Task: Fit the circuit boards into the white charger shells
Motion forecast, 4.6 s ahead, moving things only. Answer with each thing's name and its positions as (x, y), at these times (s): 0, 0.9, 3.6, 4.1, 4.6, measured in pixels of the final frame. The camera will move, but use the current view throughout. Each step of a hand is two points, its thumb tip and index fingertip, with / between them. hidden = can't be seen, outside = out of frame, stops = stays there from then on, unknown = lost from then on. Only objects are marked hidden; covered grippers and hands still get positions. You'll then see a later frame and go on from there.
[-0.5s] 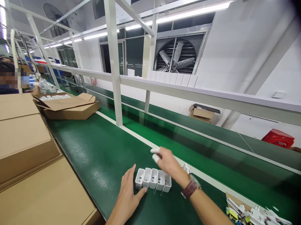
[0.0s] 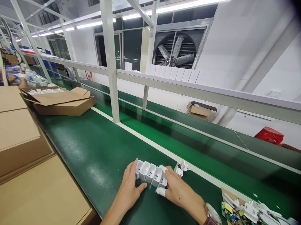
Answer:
row of white charger shells: (151, 174) (151, 173) hidden (152, 152) (152, 152)
right hand: (163, 189)/(161, 178) (156, 151)/(156, 147) unknown

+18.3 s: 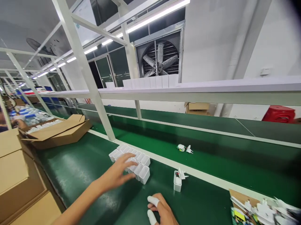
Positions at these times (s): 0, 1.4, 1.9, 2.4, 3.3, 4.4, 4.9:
single white charger shell: hidden (165, 202) (165, 202) (165, 202) (182, 207) (180, 206) (182, 209)
circuit board with white plug cap: (184, 149) (170, 142) (162, 141) (183, 153) (203, 220) (201, 217) (194, 211)
left hand: (130, 171)/(134, 164) (174, 146)/(172, 141) (165, 144)/(163, 140) (181, 146)/(182, 150) outside/(185, 186) (183, 224)/(182, 194) (183, 212)/(185, 196)

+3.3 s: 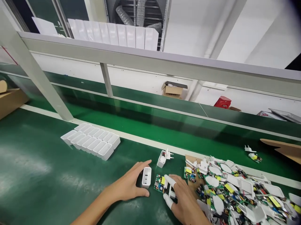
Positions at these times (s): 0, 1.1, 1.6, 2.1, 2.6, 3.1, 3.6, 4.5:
circuit board with white plug cap: (162, 184) (161, 183) (155, 182) (154, 180) (155, 179) stops
left hand: (146, 193)/(151, 161) (145, 191)/(148, 167) (147, 182)/(150, 169) (147, 182)/(151, 170) (149, 184)/(152, 169) stops
right hand: (169, 192)/(164, 176) (171, 191)/(164, 175) (165, 193)/(161, 176) (163, 190)/(160, 174) (162, 190)/(160, 173) (163, 191)/(162, 174) stops

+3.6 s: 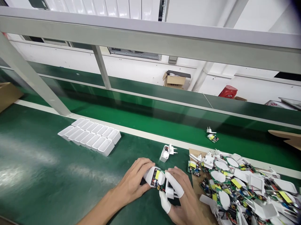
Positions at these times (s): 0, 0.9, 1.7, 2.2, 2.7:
circuit board with white plug cap: (160, 179) (159, 178) (151, 173) (154, 169) (150, 171)
left hand: (152, 180)/(156, 167) (153, 182)/(156, 167) (149, 174)/(152, 157) (148, 189)/(143, 152) (152, 194)/(146, 154)
right hand: (169, 190)/(166, 173) (168, 190)/(166, 173) (166, 186)/(162, 176) (161, 184)/(154, 177) (164, 183)/(154, 177)

